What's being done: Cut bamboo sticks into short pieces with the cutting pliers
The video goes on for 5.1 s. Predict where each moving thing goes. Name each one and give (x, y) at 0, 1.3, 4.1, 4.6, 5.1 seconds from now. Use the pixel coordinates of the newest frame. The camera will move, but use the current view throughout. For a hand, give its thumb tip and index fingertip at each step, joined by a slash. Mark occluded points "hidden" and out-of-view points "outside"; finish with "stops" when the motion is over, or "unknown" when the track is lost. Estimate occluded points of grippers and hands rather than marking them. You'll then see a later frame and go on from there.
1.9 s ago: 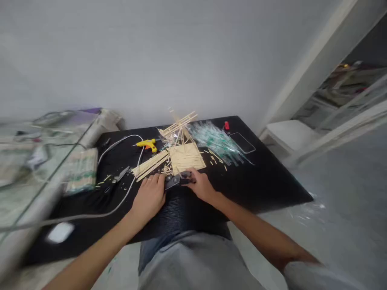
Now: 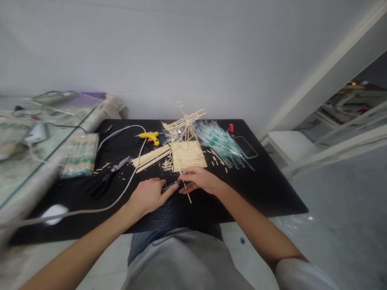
dark cutting pliers: (172, 187) (163, 166) (197, 202) (185, 191) (167, 173)
short bamboo stick: (186, 190) (187, 180) (187, 180) (187, 182) (186, 183)
left hand: (176, 186)/(163, 192) (162, 175)/(160, 179) (177, 205)/(173, 206) (180, 213)/(186, 196) (165, 183)/(159, 186)
right hand: (177, 177)/(180, 180) (188, 163)/(187, 163) (196, 178)/(186, 190) (186, 183)/(183, 182) (195, 184)/(187, 183)

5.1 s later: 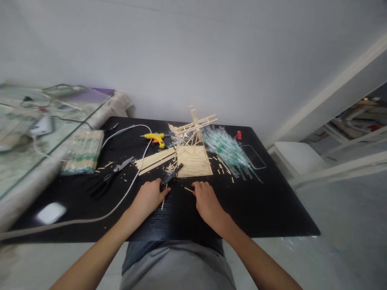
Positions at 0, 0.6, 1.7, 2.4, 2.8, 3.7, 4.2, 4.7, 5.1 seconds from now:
dark cutting pliers: (170, 177) (178, 170) (185, 176) (170, 183) (173, 189) (174, 193) (173, 193) (166, 184) (171, 188)
short bamboo stick: (189, 190) (185, 198) (185, 186) (185, 191) hidden hidden hidden (185, 189) (187, 192)
short bamboo stick: (163, 202) (179, 197) (190, 190) (190, 195) hidden hidden hidden (188, 192) (189, 194)
left hand: (167, 188)/(161, 190) (179, 182)/(176, 186) (186, 187)/(183, 187) (161, 190)/(165, 180) (158, 196)/(164, 181) (156, 200)/(160, 196) (152, 200)/(158, 197) (156, 190)/(157, 184) (173, 190)/(161, 196)
right hand: (199, 192)/(190, 190) (182, 200)/(183, 198) (182, 195)/(182, 195) (182, 195)/(183, 197) (184, 195)/(184, 197) (184, 193)/(187, 201) (184, 194)/(188, 202) (188, 191)/(187, 191) (192, 188)/(191, 188)

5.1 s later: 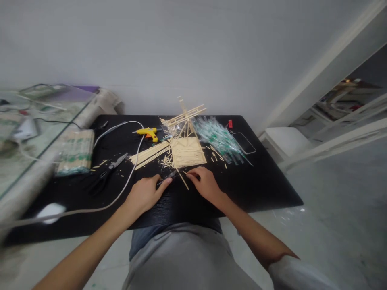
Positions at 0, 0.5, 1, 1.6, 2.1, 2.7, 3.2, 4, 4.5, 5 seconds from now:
dark cutting pliers: (167, 179) (168, 179) (166, 182) (150, 159) (161, 145) (154, 154) (159, 159) (165, 159) (166, 161) (166, 162)
short bamboo stick: (183, 180) (183, 180) (184, 186) (188, 172) stops
short bamboo stick: (183, 179) (182, 177) (182, 182) (178, 171) (178, 149) (171, 157) (170, 165) (178, 156) stops
left hand: (169, 180)/(159, 187) (171, 178)/(160, 187) (170, 179)/(157, 192) (144, 163)/(139, 181) (161, 150)/(162, 164) (165, 160)/(164, 162) (166, 164)/(165, 166) (159, 164)/(161, 157) (157, 166)/(160, 159) (157, 167)/(159, 161)
right hand: (187, 177)/(186, 177) (182, 184)/(183, 178) (179, 182)/(175, 173) (173, 167)/(167, 159) (176, 145)/(183, 147) (174, 154)/(181, 155) (171, 173)/(169, 168) (172, 153)/(174, 153) stops

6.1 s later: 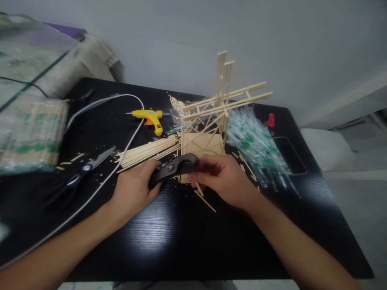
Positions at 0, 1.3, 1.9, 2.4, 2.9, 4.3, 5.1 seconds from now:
dark cutting pliers: (171, 168) (171, 169) (166, 162) (154, 152) (153, 152) (166, 165) (166, 166)
short bamboo stick: (198, 186) (198, 186) (193, 185) (182, 177) (185, 170) (181, 176) (194, 185)
left hand: (157, 176)/(160, 169) (158, 177)/(160, 168) (160, 170)/(158, 169) (166, 167)/(165, 176) (166, 173)/(165, 181) (156, 171)/(159, 158) (154, 173)/(152, 170)
right hand: (185, 178)/(189, 176) (185, 177)/(189, 178) (184, 178)/(182, 166) (185, 171)/(196, 165) (187, 171)/(199, 167) (183, 177)/(181, 167) (183, 177)/(183, 172)

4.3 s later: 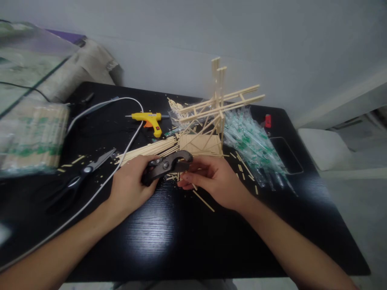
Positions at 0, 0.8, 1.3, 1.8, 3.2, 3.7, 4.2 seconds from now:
dark cutting pliers: (165, 166) (165, 167) (165, 167) (165, 167) (161, 161) (159, 160) (157, 157)
short bamboo stick: (204, 201) (204, 201) (204, 201) (204, 201) (204, 201) (195, 201) hidden
short bamboo stick: (180, 176) (192, 185) (192, 184) (192, 184) hidden hidden hidden
left hand: (155, 172)/(158, 159) (153, 174)/(152, 171) (154, 174)/(153, 170) (154, 174)/(155, 168) (163, 168)/(157, 177) (164, 166)/(159, 173) (162, 165)/(158, 171)
right hand: (181, 177)/(179, 168) (181, 177)/(181, 172) (181, 177)/(181, 172) (181, 178)/(181, 173) (206, 159)/(200, 161) (208, 199)/(205, 204) (213, 160)/(206, 161)

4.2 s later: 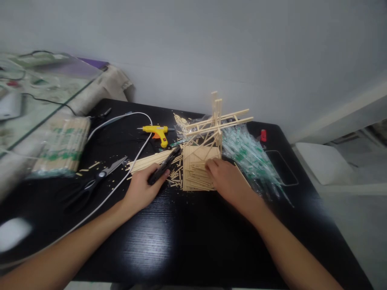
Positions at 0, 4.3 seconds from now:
dark cutting pliers: (164, 165) (236, 225)
left hand: (168, 172)/(163, 178) outside
right hand: (213, 170)/(207, 170) outside

